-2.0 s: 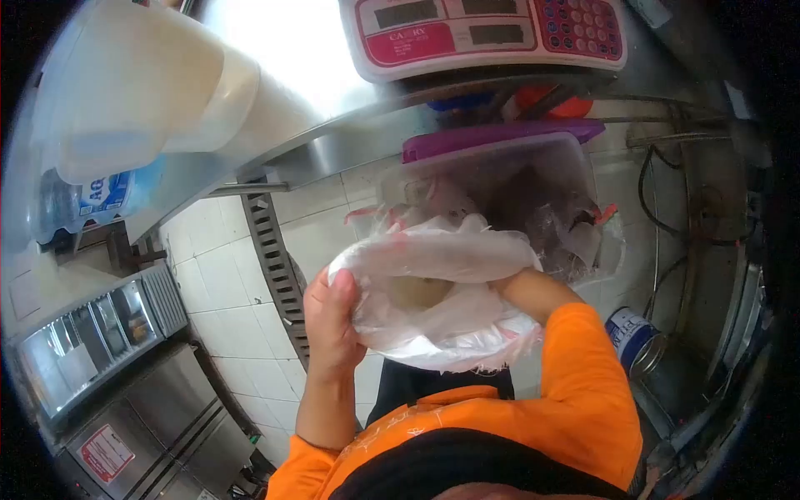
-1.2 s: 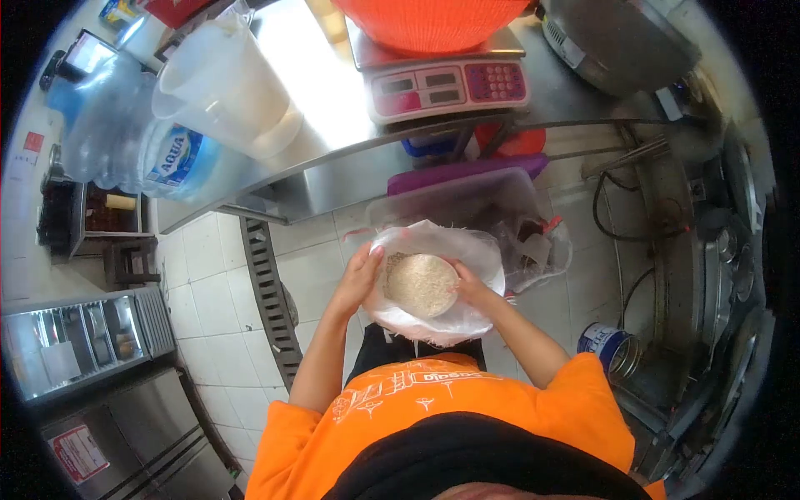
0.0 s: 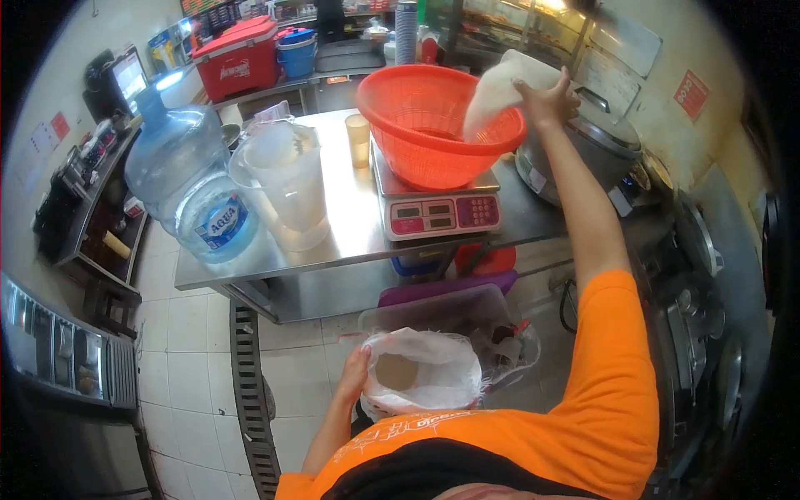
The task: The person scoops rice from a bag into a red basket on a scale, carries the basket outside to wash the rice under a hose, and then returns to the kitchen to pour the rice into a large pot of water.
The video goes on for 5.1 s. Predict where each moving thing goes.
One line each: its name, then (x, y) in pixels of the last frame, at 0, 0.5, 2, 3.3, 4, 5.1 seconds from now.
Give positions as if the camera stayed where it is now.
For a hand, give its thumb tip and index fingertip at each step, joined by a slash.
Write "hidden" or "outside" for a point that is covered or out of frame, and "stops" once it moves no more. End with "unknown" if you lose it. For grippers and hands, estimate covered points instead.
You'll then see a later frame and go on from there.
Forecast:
white woven rice sack: (422, 372) (417, 370) (412, 330) (439, 372) (420, 375) (425, 376)
clear plastic scoop cup: (525, 80) (470, 86) hidden (425, 380) (476, 356) (496, 67)
left hand: (367, 347)/(377, 344) (376, 350)/(374, 346) (384, 320)/(396, 323) (391, 347)/(399, 347) (384, 342)/(391, 337) (372, 356)/(378, 357)
right hand: (515, 83)/(565, 69) (470, 111)/(477, 59) (415, 357)/(418, 345) (445, 380)/(442, 366) (501, 367)/(482, 347) (485, 84)/(510, 43)

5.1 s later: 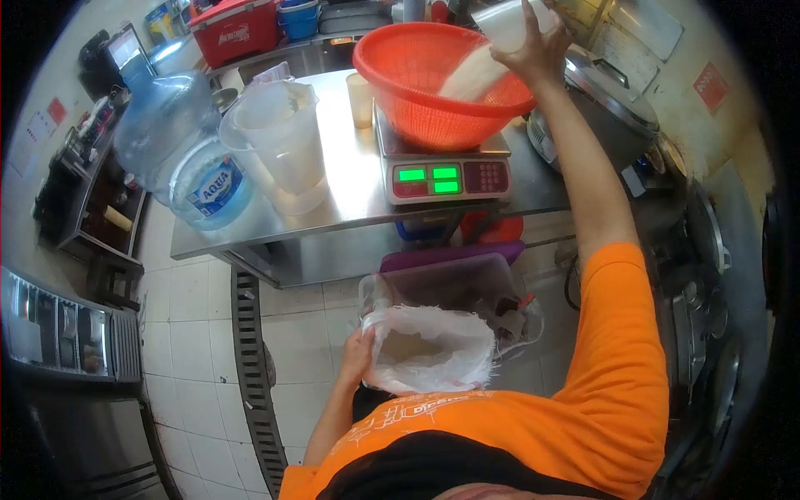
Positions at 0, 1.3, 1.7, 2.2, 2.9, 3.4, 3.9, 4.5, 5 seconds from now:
white woven rice sack: (428, 350) (430, 321) (440, 308) (466, 339) (419, 353) (423, 349) (412, 353) (411, 348) (410, 339)
clear plastic scoop cup: (512, 25) hidden hidden hidden (438, 360) (530, 286) (554, 51) (473, 38) (500, 242)
left hand: (372, 328)/(379, 329) (391, 323)/(399, 324) (411, 301)/(420, 305) (413, 310)/(424, 318) (363, 307)/(377, 312) (368, 311)/(382, 315) (352, 329)/(366, 330) (355, 327)/(368, 331) (365, 322)/(375, 327)
right hand: (500, 42)/(529, 1) (409, 319)/(419, 308) (393, 327)/(397, 314) (401, 367)/(392, 348) (457, 363)/(447, 343) (560, 292)/(524, 274) (558, 53)/(587, 61) (489, 68)/(473, 12) (532, 249)/(526, 212)

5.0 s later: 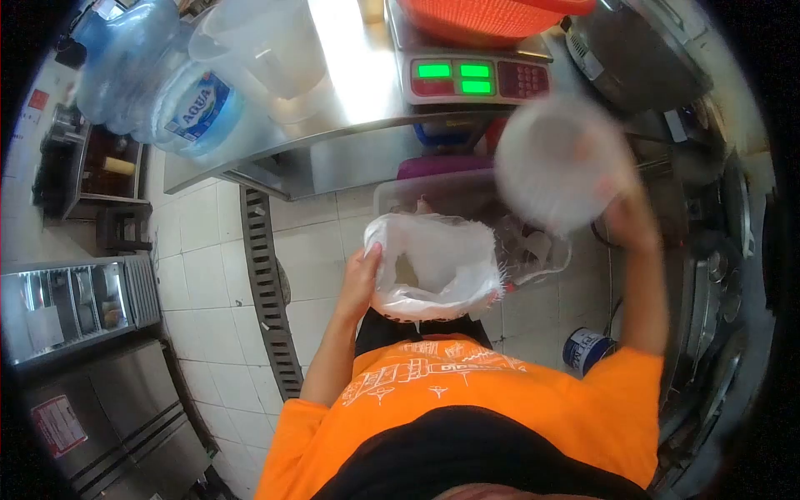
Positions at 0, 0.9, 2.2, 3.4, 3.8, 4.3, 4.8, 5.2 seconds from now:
white woven rice sack: (432, 266) (403, 290) (383, 267) (574, 133) hidden hidden hidden hidden
clear plastic scoop cup: (561, 164) (425, 296) (370, 68) stops
left hand: (379, 247)/(391, 250) (332, 277)/(348, 272) (319, 251)/(337, 251) (431, 300)/(410, 275) unknown
right hand: (596, 179)/(586, 130) (440, 321)/(426, 278) (394, 305)/(402, 277) unknown

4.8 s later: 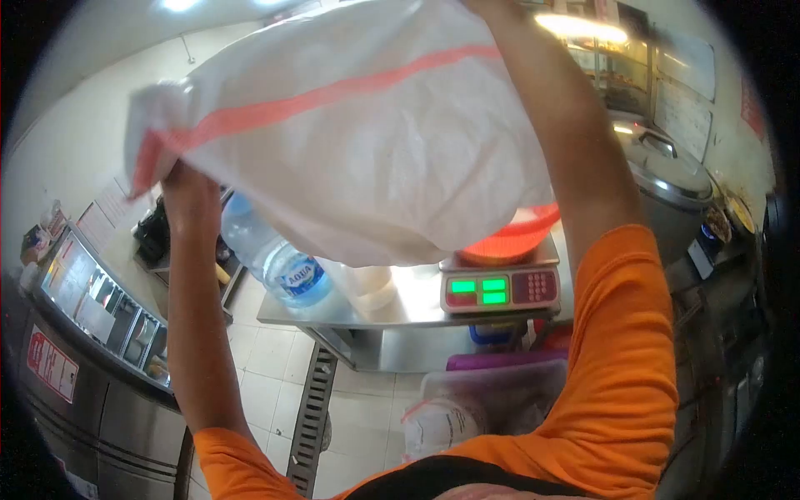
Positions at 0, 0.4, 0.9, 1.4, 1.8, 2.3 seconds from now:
white woven rice sack: hidden (382, 116) (392, 113) (406, 113) (410, 126) (416, 129)

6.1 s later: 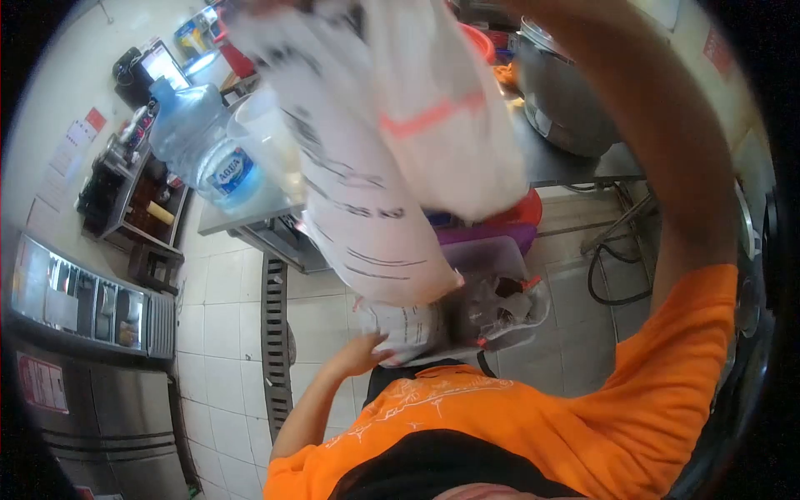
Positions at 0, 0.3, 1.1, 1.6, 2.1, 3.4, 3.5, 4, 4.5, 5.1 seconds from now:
white woven rice sack: hidden (416, 257) (383, 296) (406, 308) (429, 238) (429, 238) (429, 238) (429, 238) (429, 238) (446, 256)
clear plastic scoop cup: (342, 126) (342, 126) (342, 126) (342, 126) (338, 132) (429, 32) (434, 49) (425, 35) (531, 86) (493, 259)

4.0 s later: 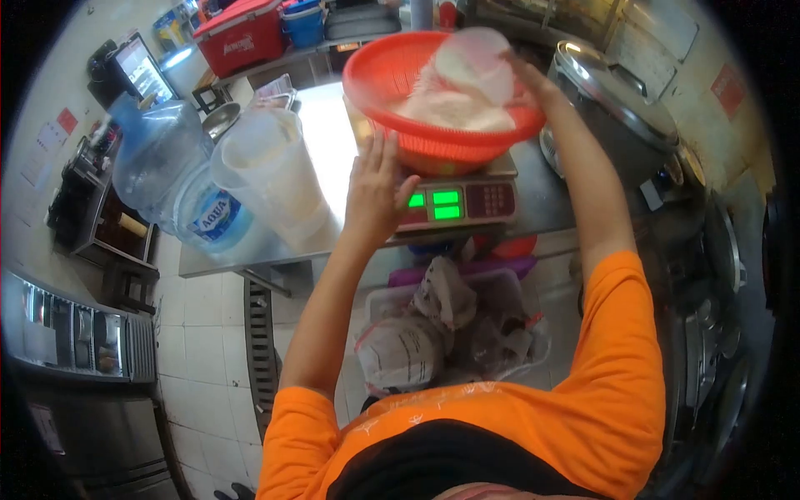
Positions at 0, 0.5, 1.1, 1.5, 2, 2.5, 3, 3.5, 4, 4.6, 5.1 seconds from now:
white woven rice sack: (444, 294) (444, 294) (450, 294) (439, 300) (454, 307) (448, 310) (448, 310) hidden hidden hidden hidden
clear plastic scoop cup: (475, 67) (602, 172) (507, 311) (442, 310) hidden hidden hidden hidden hidden hidden hidden
red plastic colander basket: (442, 100) (442, 100) (442, 100) (442, 100) (442, 100) (442, 100) (442, 100) (442, 100) (442, 100) (446, 103) (490, 150)
purple plastic bin lid: (462, 270) (462, 270) (462, 270) (462, 270) (462, 270) (453, 271) (436, 280) (438, 313) (443, 332) (446, 334) (474, 369)
left hand: (413, 178)/(391, 135) (388, 290)/(385, 287) (444, 296)/(435, 295) (431, 322)/(429, 303) (430, 351)/(426, 347) (366, 398)/(365, 397) (359, 380)/(372, 380) (338, 347)/(352, 344) (386, 402)/(370, 404) (369, 367)/(353, 361) (364, 171)/(388, 166)
right hand: (498, 52)/(493, 62) (650, 192)/(604, 171) (519, 321)/(510, 316) (442, 319)/(452, 306) (478, 311)/(481, 307) (452, 263)/(454, 253) (449, 283)/(444, 269) (451, 356)/(447, 335) (450, 387)/(446, 377) (532, 127)/(518, 132) (594, 198)/(587, 184)

